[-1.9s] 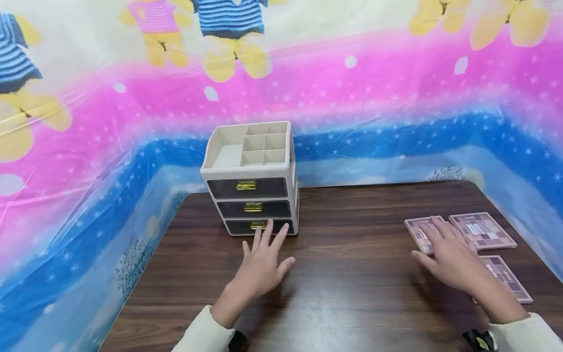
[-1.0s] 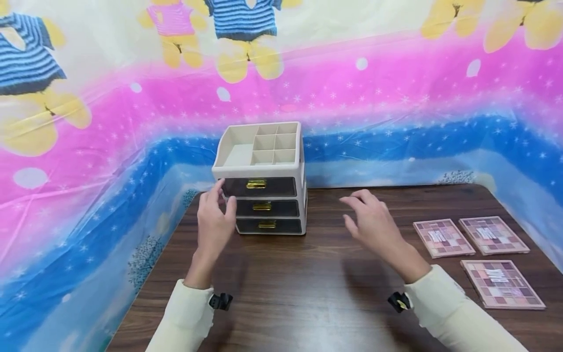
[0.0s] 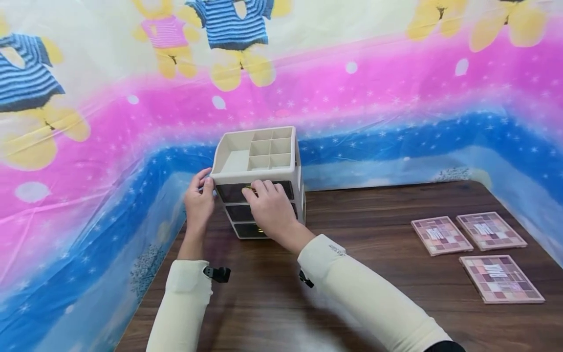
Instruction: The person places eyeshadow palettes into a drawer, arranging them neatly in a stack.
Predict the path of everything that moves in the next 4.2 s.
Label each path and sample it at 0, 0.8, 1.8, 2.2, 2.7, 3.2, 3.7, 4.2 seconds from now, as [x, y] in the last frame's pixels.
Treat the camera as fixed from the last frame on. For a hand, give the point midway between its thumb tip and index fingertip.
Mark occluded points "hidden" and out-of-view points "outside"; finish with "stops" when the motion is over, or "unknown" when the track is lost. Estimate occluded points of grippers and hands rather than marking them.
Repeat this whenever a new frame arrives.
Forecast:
cream three-drawer cosmetic organizer: [259, 181] [258, 181] [284, 177] [301, 177] [324, 176] [340, 175] stops
translucent drawer with gold handle: [256, 190] [256, 190] [282, 187] [299, 187] [325, 187] [342, 186] [343, 191] [346, 197]
left hand: [209, 172] [210, 171] [237, 169] [252, 168] [275, 168] [293, 168] stops
right hand: [245, 191] [245, 190] [274, 186] [289, 186] [311, 184] [329, 181] [330, 187] [335, 199]

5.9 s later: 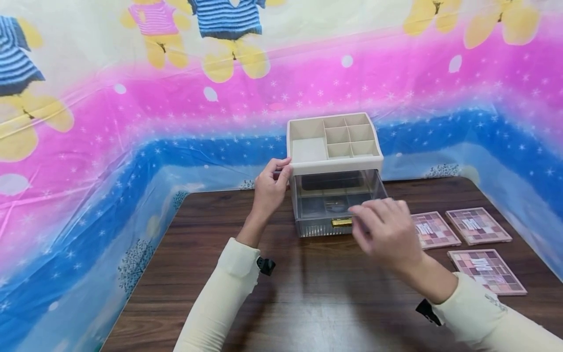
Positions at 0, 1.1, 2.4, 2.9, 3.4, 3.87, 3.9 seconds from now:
pink eyeshadow palette: [431, 230] [430, 231] [421, 201] [406, 180] [358, 189] [349, 202] [349, 202]
right hand: [345, 211] [410, 219] [399, 194] [383, 179] [340, 197] [346, 191] [347, 190]

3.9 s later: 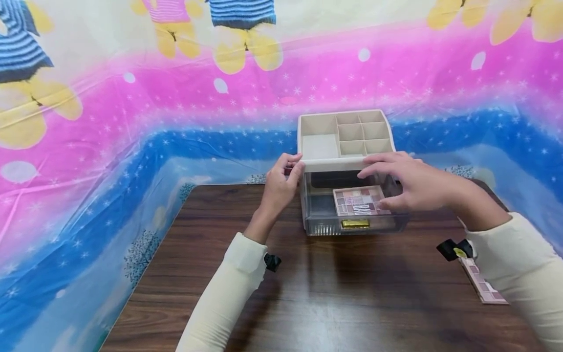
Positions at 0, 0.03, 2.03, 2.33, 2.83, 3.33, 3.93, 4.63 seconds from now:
pink eyeshadow palette: hidden hidden [487, 230] [486, 227] [478, 212] [457, 196] [419, 180] [368, 195]
right hand: [359, 191] [361, 189] [472, 230] [469, 231] [462, 206] [439, 194] [403, 183] [357, 193]

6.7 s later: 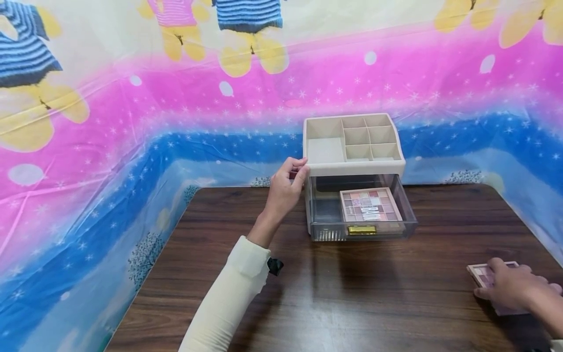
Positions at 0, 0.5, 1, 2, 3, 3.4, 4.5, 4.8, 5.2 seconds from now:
pink eyeshadow palette: [506, 287] hidden hidden [475, 210] [379, 191] [371, 202] stops

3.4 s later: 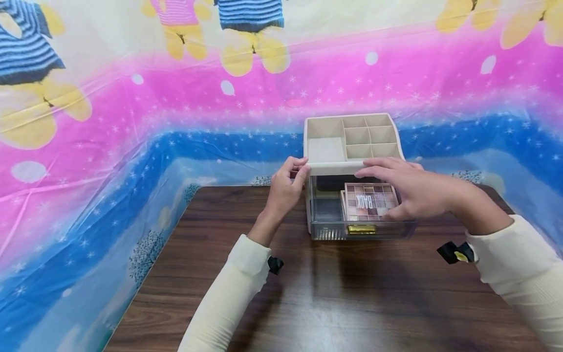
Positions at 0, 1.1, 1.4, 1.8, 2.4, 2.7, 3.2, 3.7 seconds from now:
translucent drawer with gold handle: [361, 209] [361, 209] [360, 209] [360, 209] [359, 200] [358, 196] [355, 189] [354, 185]
right hand: [359, 195] [354, 224] [349, 229] [348, 227] [348, 210] [342, 201] [339, 188] [339, 180]

